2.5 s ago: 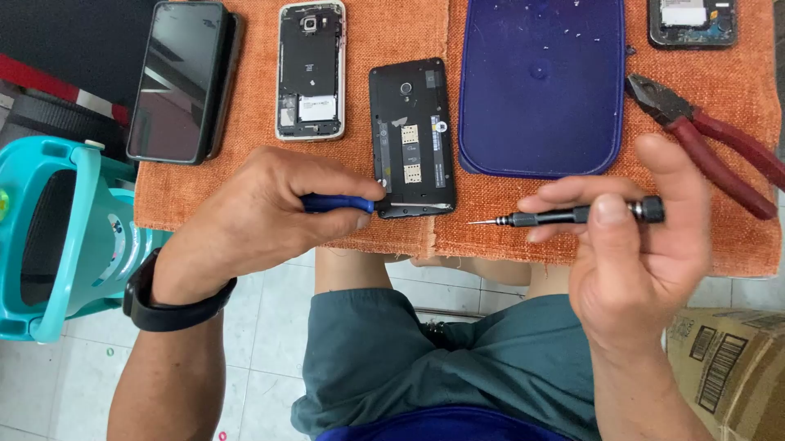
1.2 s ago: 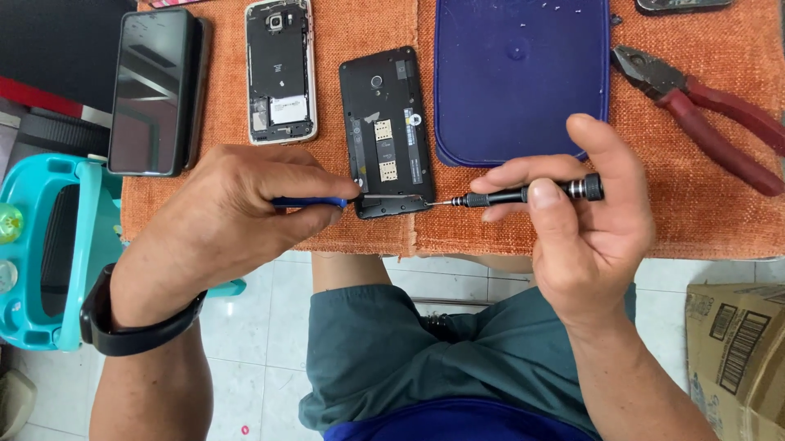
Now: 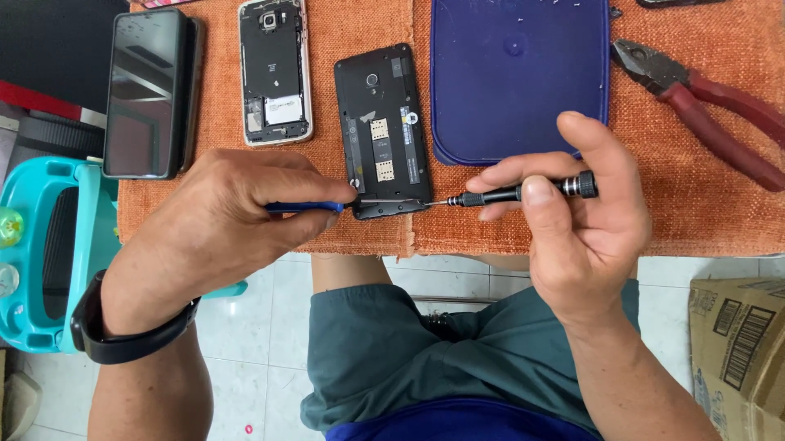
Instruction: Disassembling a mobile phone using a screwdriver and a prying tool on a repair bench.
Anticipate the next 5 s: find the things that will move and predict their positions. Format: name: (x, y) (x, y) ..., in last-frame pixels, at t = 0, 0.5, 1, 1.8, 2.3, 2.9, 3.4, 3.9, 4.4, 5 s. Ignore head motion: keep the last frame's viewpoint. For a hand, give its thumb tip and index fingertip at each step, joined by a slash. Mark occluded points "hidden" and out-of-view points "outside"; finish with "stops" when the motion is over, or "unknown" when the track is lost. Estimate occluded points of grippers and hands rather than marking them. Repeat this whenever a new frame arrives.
blue-handled flathead screwdriver: (328, 206) (326, 206) (329, 207) (329, 207) (331, 208) (328, 206) (320, 200) (323, 190) (272, 216) (266, 246)
black precision screwdriver: (510, 194) (517, 191) (513, 190) (512, 194) (513, 192) (511, 196) (510, 199) (455, 206) (457, 195) (459, 182)
left hand: (328, 216)/(355, 193) (326, 217)/(353, 193) (326, 218)/(356, 192) (326, 221)/(355, 187) (328, 225)/(356, 186) (330, 220)/(352, 193) (326, 215)/(339, 182) (330, 206)/(325, 171) (279, 231)/(268, 198) (277, 258)/(271, 228)
right hand: (536, 181)/(566, 119) (551, 176)/(576, 119) (543, 174)/(568, 112) (543, 181)/(563, 123) (540, 177)/(561, 120) (537, 182)/(557, 131) (540, 186)/(556, 142) (471, 197)/(462, 145) (393, 187)/(387, 161) (429, 178)/(426, 124)

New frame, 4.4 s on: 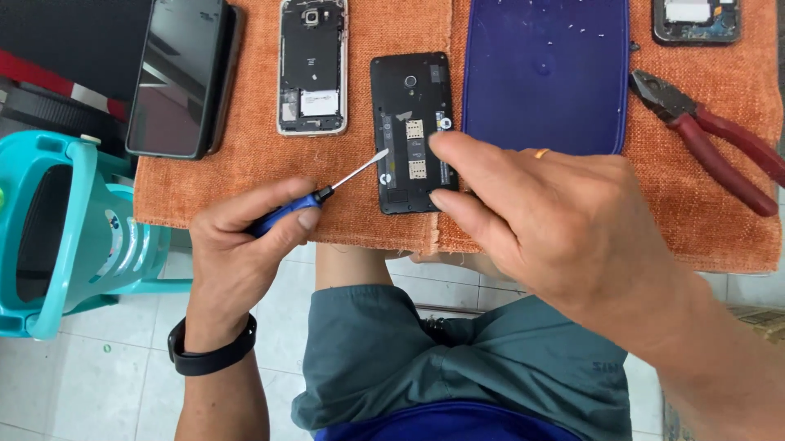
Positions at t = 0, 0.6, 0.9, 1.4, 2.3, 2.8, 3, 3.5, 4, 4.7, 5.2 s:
blue-handled flathead screwdriver: (307, 202) (297, 232) (305, 241) (302, 243) (310, 244) (309, 245) (309, 245) (314, 242) (317, 253) stops
black precision screwdriver: (505, 192) (504, 181) (535, 179) (467, 200) (450, 201) (446, 203) (446, 203) (456, 207) (447, 218) stops
left hand: (313, 217)/(305, 184) (306, 245)/(303, 214) (312, 254)/(313, 226) (310, 257)/(311, 231) (315, 257)/(318, 229) (314, 258)/(317, 232) (316, 255)/(318, 230) (318, 253)/(322, 230) (321, 263)/(324, 238) stops
right hand: (445, 180)/(447, 153) (473, 175)/(480, 124) (509, 148)/(539, 103) (475, 181)/(512, 137) (459, 180)/(491, 145) (454, 182)/(483, 147) (454, 184)/(483, 149) (471, 187)/(501, 156) (460, 207)/(490, 178) stops

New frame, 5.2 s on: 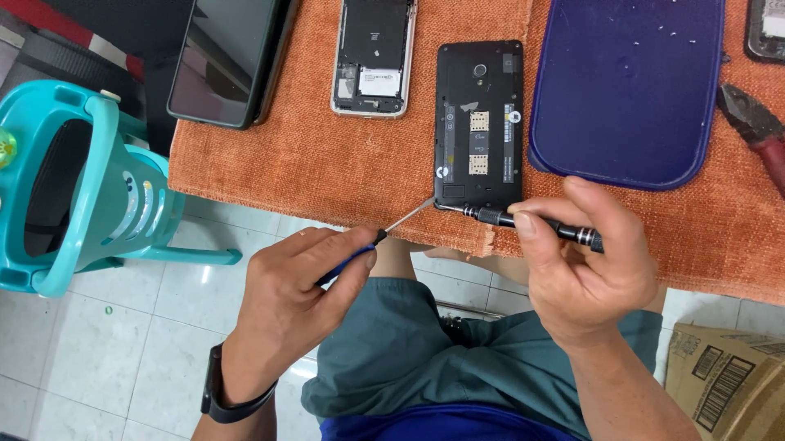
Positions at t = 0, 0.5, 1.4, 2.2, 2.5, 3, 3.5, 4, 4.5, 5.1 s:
blue-handled flathead screwdriver: (367, 246) (375, 234) (372, 232) (373, 234) (373, 232) (374, 233) (374, 235) stops
black precision screwdriver: (512, 220) (543, 218) (551, 215) (519, 217) (514, 215) (501, 207) (505, 201) (498, 199) (499, 200) (494, 205)
left hand: (369, 256)/(372, 232) (368, 257)/(376, 242) stops
right hand: (526, 209)/(573, 185) (568, 201)/(625, 174) (576, 197)/(634, 166) (534, 207)/(590, 170) (529, 206)/(576, 174) (487, 208)/(478, 150) (495, 193)/(500, 137) (486, 190)/(486, 136) (494, 197)/(482, 141) (492, 199)/(479, 144)

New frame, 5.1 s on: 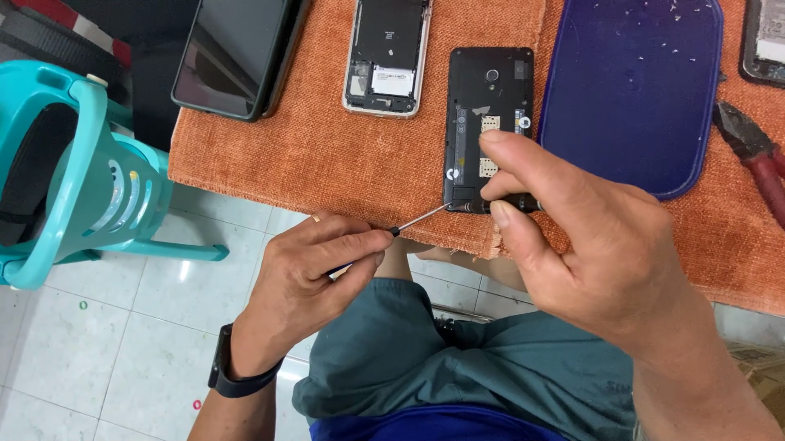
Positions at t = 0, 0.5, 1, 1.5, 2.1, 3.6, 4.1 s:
blue-handled flathead screwdriver: (385, 235) (384, 234) (384, 234) (375, 215) (397, 163) (413, 156) (414, 156)
black precision screwdriver: (513, 203) (517, 201) (516, 201) (496, 202) (486, 189) (618, 197) (621, 197)
left hand: (381, 252)/(392, 240) (379, 251)/(392, 241) (380, 251)/(393, 241) (370, 234)/(376, 223) (407, 161)/(418, 147) (422, 160)/(430, 146) (423, 159)/(428, 147)
right hand: (509, 198)/(503, 142) (504, 194)/(509, 143) (502, 193)/(508, 144) (459, 186)/(464, 148) (452, 163)/(437, 131) (589, 161)/(624, 120) (589, 166)/(623, 126)

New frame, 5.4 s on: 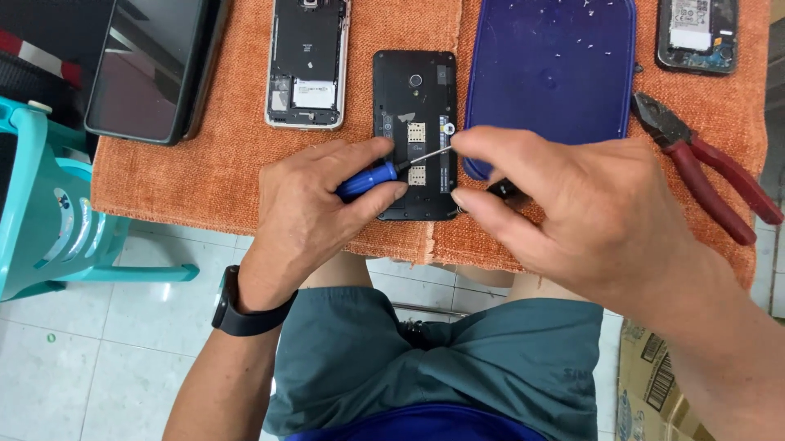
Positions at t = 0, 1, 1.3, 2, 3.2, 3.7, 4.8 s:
blue-handled flathead screwdriver: (383, 174) (382, 170) (381, 150) (468, 149) (276, 146) (304, 112) (307, 158)
black precision screwdriver: (502, 190) (473, 198) (507, 190) (454, 216) (442, 171) hidden hidden
black phone with exposed SIM slots: (416, 135) (416, 135) (416, 135) (401, 93) (386, 124) stops
left hand: (400, 185)/(386, 142) (397, 182)/(390, 145) (391, 165)/(379, 133) (426, 140)/(429, 144) (312, 144)/(314, 126) (341, 126)/(299, 113) (335, 158)/(326, 138)
right hand: (466, 177)/(467, 148) (455, 198)/(427, 166) (477, 191)/(473, 147) (476, 202)/(435, 190) (415, 168)/(377, 137) (407, 188)/(380, 160) (441, 160)/(399, 156)

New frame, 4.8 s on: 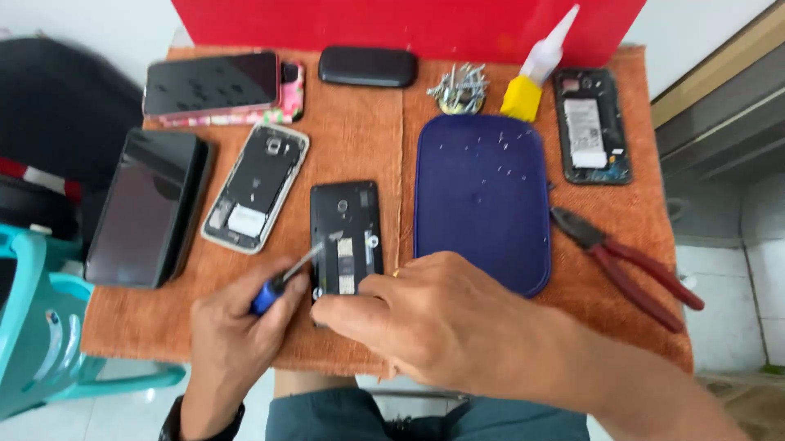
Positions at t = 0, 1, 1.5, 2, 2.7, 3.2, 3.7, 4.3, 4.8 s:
blue-handled flathead screwdriver: (275, 287) (269, 281) (263, 282) (262, 279) (270, 276) (265, 275) (277, 286) (261, 272) (258, 272)
left hand: (300, 284)/(292, 265) (292, 277)/(288, 261) (282, 280)/(287, 261) (280, 281)/(278, 260) (295, 274)/(289, 256) (291, 272)/(288, 255) (298, 284)/(300, 257) (287, 269)/(287, 249) (285, 267)/(286, 250)
right hand: (372, 306)/(334, 312) (369, 352)/(323, 341) (368, 340)/(321, 332) (365, 329)/(328, 313) (357, 316)/(327, 301) (371, 319)/(327, 313) (368, 313)/(325, 314) (368, 308)/(323, 308) (368, 297)/(323, 290)

